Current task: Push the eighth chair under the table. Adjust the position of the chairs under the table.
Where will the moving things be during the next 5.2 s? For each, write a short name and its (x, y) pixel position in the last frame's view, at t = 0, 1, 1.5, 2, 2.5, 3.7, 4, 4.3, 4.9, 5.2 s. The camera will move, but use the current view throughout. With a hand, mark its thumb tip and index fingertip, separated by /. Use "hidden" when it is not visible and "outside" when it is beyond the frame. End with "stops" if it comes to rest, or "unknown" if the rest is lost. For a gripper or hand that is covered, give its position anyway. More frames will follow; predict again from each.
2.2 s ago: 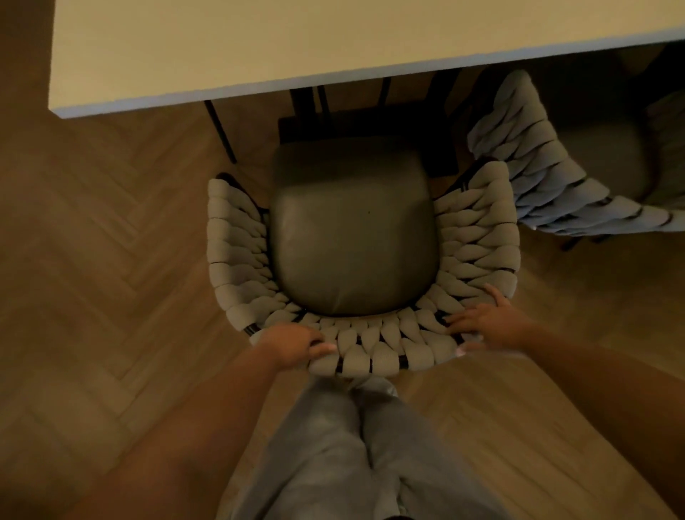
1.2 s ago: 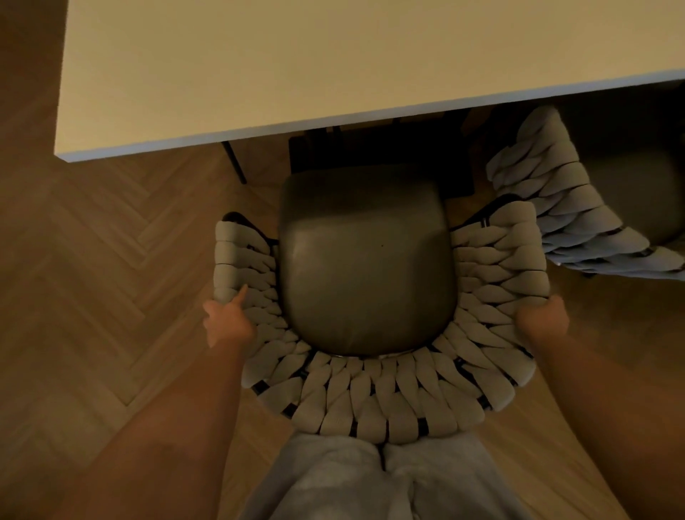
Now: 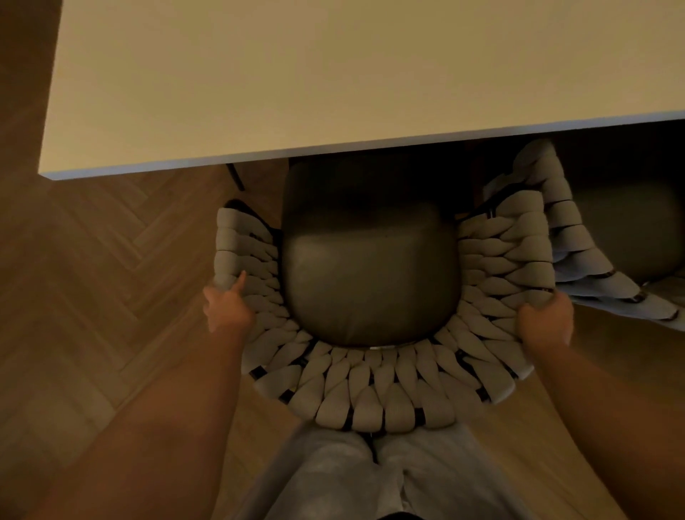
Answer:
woven chair with olive-gray seat: (377, 284) (368, 271) (368, 255) (367, 222) (368, 227) (352, 253) (352, 253) (352, 253) hidden hidden
left hand: (234, 308)/(241, 271) (355, 418)/(339, 380) (325, 375)/(333, 365) (336, 317)/(339, 313) (338, 333)/(341, 303) outside outside outside outside outside
right hand: (524, 303)/(539, 293) (420, 394)/(434, 383) (422, 371)/(410, 354) (431, 307)/(418, 297) (415, 330)/(407, 303) outside outside outside outside outside

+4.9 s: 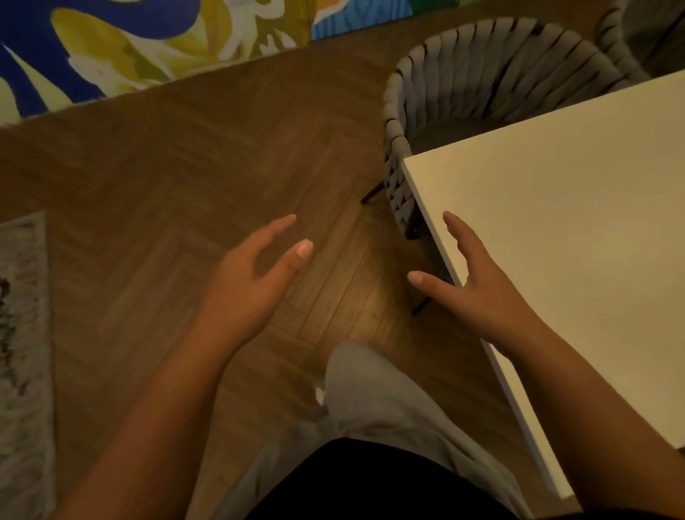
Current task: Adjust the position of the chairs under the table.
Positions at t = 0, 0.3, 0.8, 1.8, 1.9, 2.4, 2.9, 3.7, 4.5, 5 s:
woven chair with olive-gray seat: (501, 107) (501, 107) (501, 107) (501, 107) (501, 107) (501, 107) (501, 107) (485, 112) (473, 137) (472, 138)
left hand: (312, 240)/(299, 210) (290, 111)/(287, 103) outside outside outside outside outside (541, 38)/(579, 47) (548, 45)/(586, 46) (560, 39)/(583, 46)
right hand: (410, 270)/(446, 205) (373, 157)/(412, 113) (368, 7)/(409, 1) outside outside outside (460, 2)/(475, 24) (422, 69)/(404, 80) (406, 86)/(392, 96) (418, 69)/(391, 82)

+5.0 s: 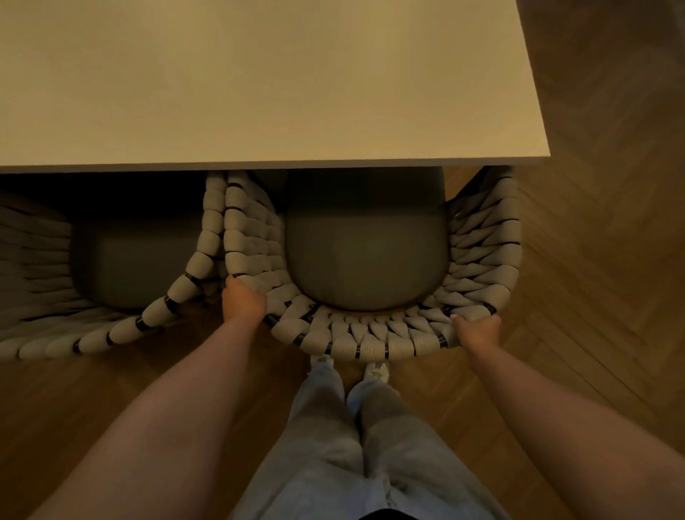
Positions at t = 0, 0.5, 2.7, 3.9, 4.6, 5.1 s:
woven chair with olive-gray seat: (123, 263) (123, 263) (87, 264) (99, 262) (100, 262) (110, 261)
left hand: (261, 290)/(235, 276) (215, 296)/(199, 264) (9, 345)/(33, 330) outside outside outside
right hand: (454, 317)/(488, 319) (357, 314)/(380, 276) (138, 310)/(173, 283) (152, 283)/(185, 271) (118, 314)/(142, 282) (52, 309)/(84, 270)

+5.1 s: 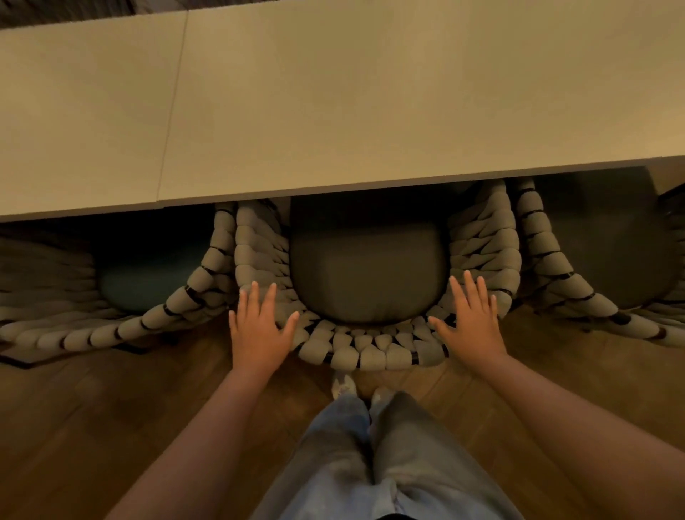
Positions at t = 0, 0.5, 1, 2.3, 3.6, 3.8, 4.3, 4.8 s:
woven chair with olive-gray seat: (371, 277) (371, 277) (371, 277) (371, 277) (392, 280) (395, 281) (405, 275) (405, 275)
left hand: (295, 311)/(269, 280) (227, 331)/(195, 306) (195, 339)/(173, 305) (195, 292)/(189, 262) (252, 281)/(237, 261) (216, 278)/(205, 256) (143, 309)/(132, 279) (70, 313)/(68, 292)
right hand: (430, 315)/(455, 275) (374, 315)/(395, 266) (301, 348)/(323, 301) (286, 300)/(308, 267) (290, 352)/(297, 313) (268, 326)/(281, 285) (211, 308)/(229, 264) (147, 311)/(162, 271)

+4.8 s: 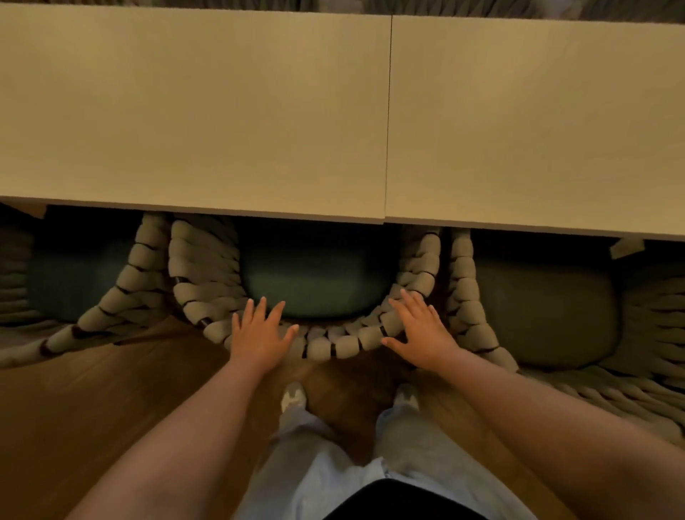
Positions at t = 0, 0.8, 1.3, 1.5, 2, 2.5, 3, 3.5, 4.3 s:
woven chair with dark green seat: (310, 281) (301, 281) (309, 285) (304, 288) (298, 296) (299, 295) (307, 286) (304, 290) (305, 296)
left hand: (295, 322)/(281, 297) (213, 315)/(212, 298) (221, 318)/(218, 300) (211, 319)/(208, 299) (199, 327)/(196, 305) (243, 387)/(256, 350) (235, 349)/(262, 334) (229, 354)/(259, 340) (234, 373)/(260, 355)
right hand: (384, 335)/(391, 292) (368, 332)/(388, 309) (379, 337)/(395, 316) (362, 345)/(380, 329) (357, 357)/(370, 347) (316, 397)/(319, 358) (346, 364)/(337, 345) (343, 369)/(334, 352) (344, 382)/(336, 365)

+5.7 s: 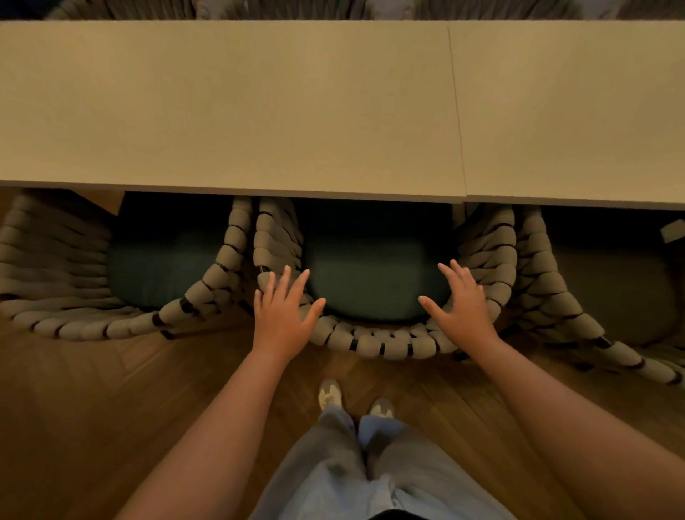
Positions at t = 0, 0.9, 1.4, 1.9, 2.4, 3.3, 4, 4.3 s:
woven chair with dark green seat: (144, 266) (144, 266) (144, 266) (134, 268) (121, 263) (97, 257) (75, 257) (75, 257)
left hand: (320, 298)/(304, 268) (87, 305)/(82, 277) (45, 266)/(45, 248) (25, 280)/(29, 255) (7, 270)/(23, 260) (16, 259)/(18, 238) (6, 233)/(13, 207) outside
right hand: (422, 295)/(441, 262) (200, 291)/(220, 255) (174, 273)/(192, 246) (184, 291)/(207, 265) (176, 291)/(192, 269) (163, 288)/(184, 264) (83, 254)/(113, 224) (21, 248)/(55, 211)

